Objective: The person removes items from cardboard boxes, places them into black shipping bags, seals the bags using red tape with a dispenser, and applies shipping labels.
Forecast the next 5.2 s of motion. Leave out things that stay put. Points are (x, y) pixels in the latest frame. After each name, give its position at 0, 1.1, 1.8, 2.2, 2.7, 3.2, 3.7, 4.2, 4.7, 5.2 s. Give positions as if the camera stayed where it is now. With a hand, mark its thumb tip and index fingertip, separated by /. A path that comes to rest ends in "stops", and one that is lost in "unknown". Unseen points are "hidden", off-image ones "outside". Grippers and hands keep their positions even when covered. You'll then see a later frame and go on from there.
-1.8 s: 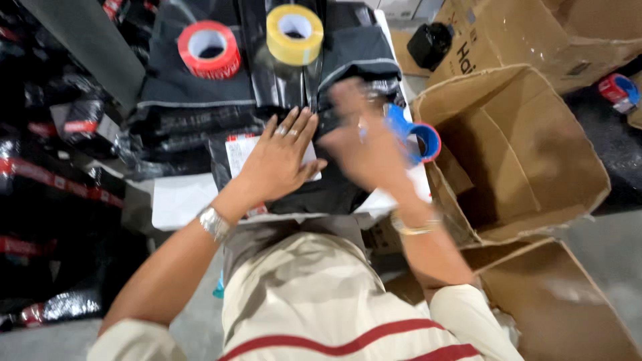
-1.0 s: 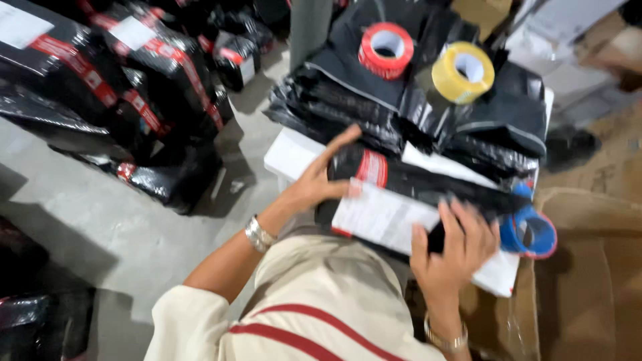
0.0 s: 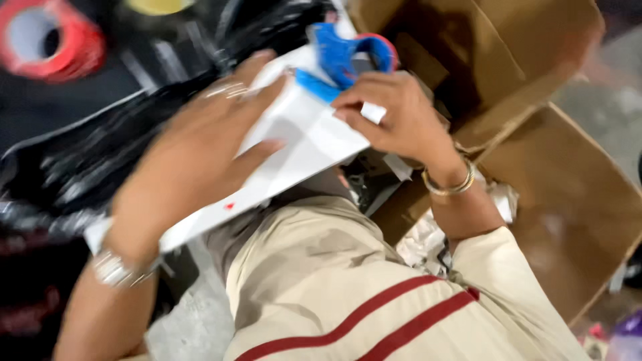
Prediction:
small cardboard box with bubble-wrapped item: hidden hidden hidden hidden (437, 115) (483, 70) (265, 137) (191, 130) (203, 141) (242, 136)
white shipping label: hidden hidden hidden hidden hidden (490, 54) (285, 164) (241, 151) (243, 161) (288, 176)
small white paper slip: hidden hidden hidden hidden (429, 154) (434, 173) (365, 235) (324, 197) (390, 177) (629, 132)
large white paper sheet: hidden hidden hidden hidden (434, 86) (594, 21) (377, 73) hidden hidden hidden
left hand: (273, 151)/(274, 83) (438, 102)/(449, 89) (448, 123)/(464, 107) (441, 131)/(453, 116) (435, 145)/(452, 131) (421, 141)/(408, 74) (300, 195)/(244, 133) (275, 180)/(192, 157) (272, 185)/(206, 160) (295, 189)/(224, 151)
right hand: (346, 111)/(346, 105) (428, 160)/(432, 144) (408, 144)/(409, 128) (412, 143)/(411, 128) (431, 113)/(467, 76) (501, 81)/(520, 16) (372, 115)/(379, 91) (317, 200)/(315, 179) (400, 172)/(409, 167) (566, 187)/(572, 191)

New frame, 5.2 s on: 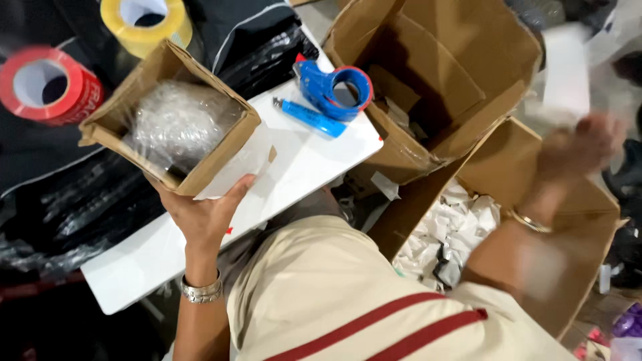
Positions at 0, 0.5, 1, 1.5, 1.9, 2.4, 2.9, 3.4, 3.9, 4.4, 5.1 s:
small cardboard box with bubble-wrapped item: (181, 130) (188, 111) (220, 113) (212, 120) (217, 124) (225, 122) (209, 117) stops
white shipping label: (239, 165) (231, 151) (253, 148) (250, 154) (258, 154) (270, 161) (331, 208) (337, 179) (341, 183) (342, 186) (348, 186)
left hand: (250, 177)/(163, 149) (247, 172)/(142, 135) (252, 180)/(152, 129) (224, 135)/(195, 87) (223, 136)/(209, 94) (233, 146)/(221, 103) (242, 141)/(202, 94) (309, 225)/(289, 198) (340, 205)/(328, 160) (342, 205)/(333, 155) (343, 207)/(333, 157)
right hand: (519, 135)/(525, 138) (512, 108)/(516, 106) (278, 150)/(280, 125) (270, 156)/(281, 154) (277, 151)/(288, 154) (294, 156)/(281, 156) (328, 187)/(331, 189) (340, 160)/(349, 168) (355, 168)/(363, 165) (265, 67)/(253, 51) (253, 46)/(252, 49)

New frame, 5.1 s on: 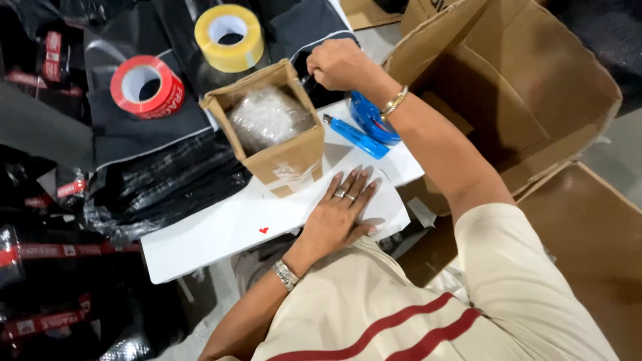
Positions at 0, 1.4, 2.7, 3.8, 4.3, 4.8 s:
black plastic shipping bag: hidden hidden (325, 85) (309, 269) (314, 231) (316, 227)
left hand: (374, 231)/(373, 181) (375, 234)/(371, 187) (377, 232)/(375, 189) (237, 260)/(223, 261) (220, 211)/(238, 193) (237, 197)/(257, 191)
right hand: (318, 70)/(317, 72) (303, 71)/(303, 75) (303, 58)/(299, 57) (373, 185)/(359, 178) (398, 161)/(389, 169) (408, 170)/(389, 180)

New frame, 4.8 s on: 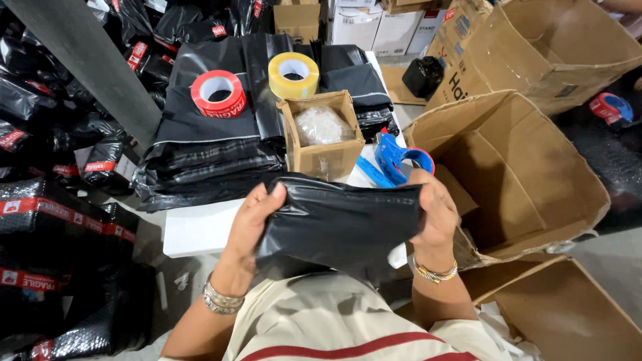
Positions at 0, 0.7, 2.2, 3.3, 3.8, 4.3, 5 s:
black plastic shipping bag: (339, 226) (338, 170) (373, 171) (330, 171) (314, 152) (331, 156) (322, 158)
left hand: (279, 186)/(294, 187) (273, 91)/(282, 85) (280, 143)/(282, 154) (280, 156)/(284, 163) (276, 188)/(274, 182) (268, 176)/(266, 154) (317, 217)/(275, 161)
right hand: (428, 191)/(409, 199) (347, 91)/(348, 98) (356, 152)/(359, 153) (354, 166)/(356, 153) (347, 184)/(346, 167) (369, 175)/(363, 158) (329, 216)/(329, 191)

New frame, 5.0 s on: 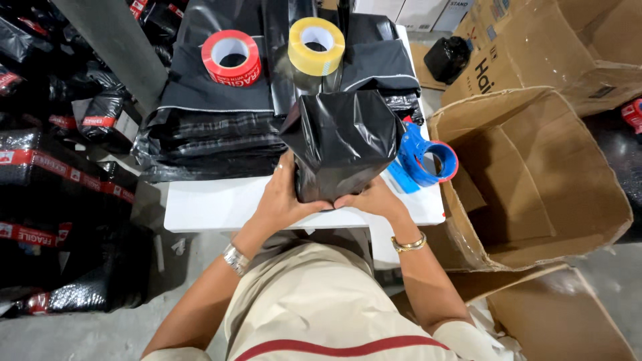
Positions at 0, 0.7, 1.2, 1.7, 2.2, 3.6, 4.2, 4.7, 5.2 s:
black plastic shipping bag: (341, 145) (324, 127) (328, 153) (332, 157) (331, 167) (333, 160) (338, 170) (334, 162) (331, 164)
left hand: (329, 209)/(292, 144) (313, 194)/(293, 142) (295, 221)/(281, 182) (283, 220)/(282, 181) (286, 230)/(281, 186) (283, 234)/(290, 231) (292, 238)/(300, 230) (289, 234)/(296, 224) (289, 241)/(295, 229)
right hand: (339, 206)/(342, 180) (339, 192)/(347, 155) (365, 206)/(372, 182) (370, 213)/(376, 188) (379, 224)/(382, 208) (397, 266)/(403, 261) (470, 225)/(463, 212) (386, 234)/(392, 230) (548, 205)/(540, 200)

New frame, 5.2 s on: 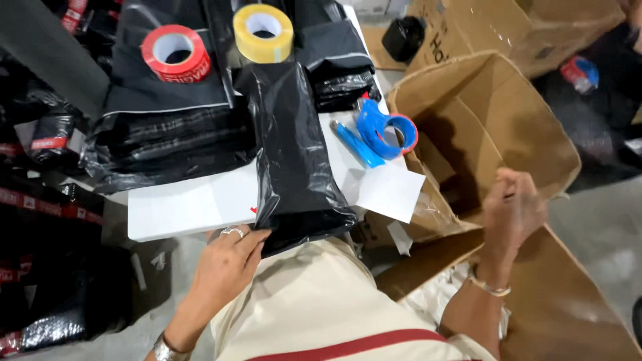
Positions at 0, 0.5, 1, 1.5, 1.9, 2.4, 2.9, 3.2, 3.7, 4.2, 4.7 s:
black plastic shipping bag: (294, 155) (295, 159) (302, 149) (295, 136) (286, 127) (288, 129) (282, 132) (281, 142) (281, 146) (275, 145) (275, 145)
blue tape dispenser with red tape: (386, 130) (386, 130) (386, 130) (386, 130) (386, 130) (386, 130) (386, 130) (386, 130) (388, 140) (392, 128) (367, 169)
left hand: (260, 241)/(266, 228) (249, 251)/(277, 232) (250, 228)/(260, 224) (250, 213)/(251, 208) (249, 177)/(250, 176) (259, 155)/(254, 137) (283, 153)/(270, 115) (303, 163)/(280, 120) (305, 170)/(283, 124) (288, 134)/(297, 120) (305, 128)/(319, 146)
right hand: (511, 169)/(504, 165) (361, 242)/(339, 228) (369, 209)/(347, 195) (353, 197)/(351, 193) (340, 184)/(338, 181) (333, 166)/(329, 152) (305, 195)/(313, 141) (330, 174)/(333, 138) (383, 169)/(392, 129) (415, 150)/(413, 115) (414, 189)/(400, 152)

